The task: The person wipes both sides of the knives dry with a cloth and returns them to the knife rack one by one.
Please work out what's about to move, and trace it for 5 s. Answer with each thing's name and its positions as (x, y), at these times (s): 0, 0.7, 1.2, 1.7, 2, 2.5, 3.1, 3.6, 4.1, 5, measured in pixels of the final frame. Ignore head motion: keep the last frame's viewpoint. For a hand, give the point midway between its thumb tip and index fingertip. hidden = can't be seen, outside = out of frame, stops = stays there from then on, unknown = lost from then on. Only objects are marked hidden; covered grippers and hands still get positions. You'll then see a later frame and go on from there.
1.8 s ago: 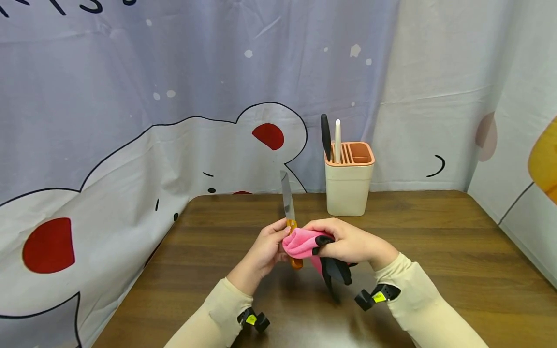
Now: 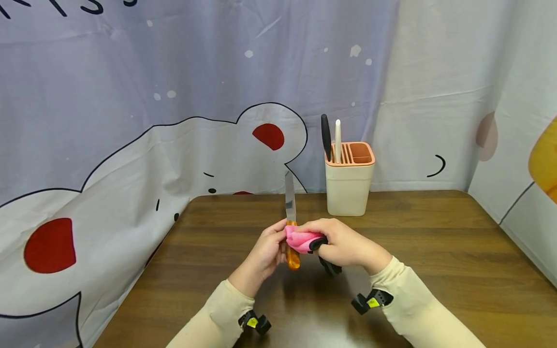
pink and black cloth: (308, 243) (313, 265) (317, 225) (307, 234) (306, 245) (306, 266) (314, 234) (305, 231) (303, 253) (307, 267)
left hand: (295, 224) (290, 220) (297, 221) (294, 221) (292, 221) (290, 219) (291, 220) (293, 223) (290, 221) (285, 217)
right hand: (303, 237) (307, 260) (309, 220) (302, 230) (302, 240) (304, 264) (305, 229) (302, 229) (300, 251) (305, 265)

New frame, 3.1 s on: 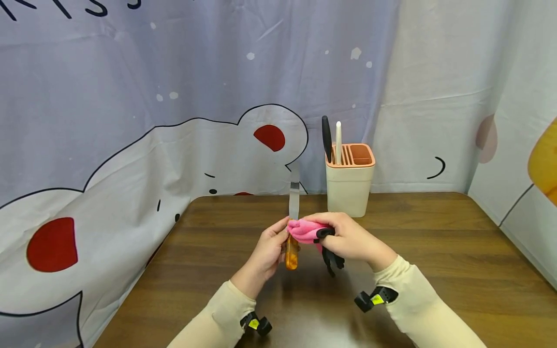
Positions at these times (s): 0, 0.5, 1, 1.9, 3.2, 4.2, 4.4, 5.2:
knife with orange handle: (293, 217) (295, 218) (293, 217) (286, 213) (286, 213) (297, 212) (294, 209) (272, 206)
pink and black cloth: (314, 234) (306, 231) (303, 253) (307, 267) (429, 228) (426, 241) (430, 243) (421, 237)
left hand: (291, 220) (293, 223) (290, 222) (286, 218) (286, 222) (289, 222) (283, 218) (251, 195)
right hand: (306, 229) (303, 229) (300, 251) (306, 266) (428, 225) (413, 238) (408, 230) (370, 177)

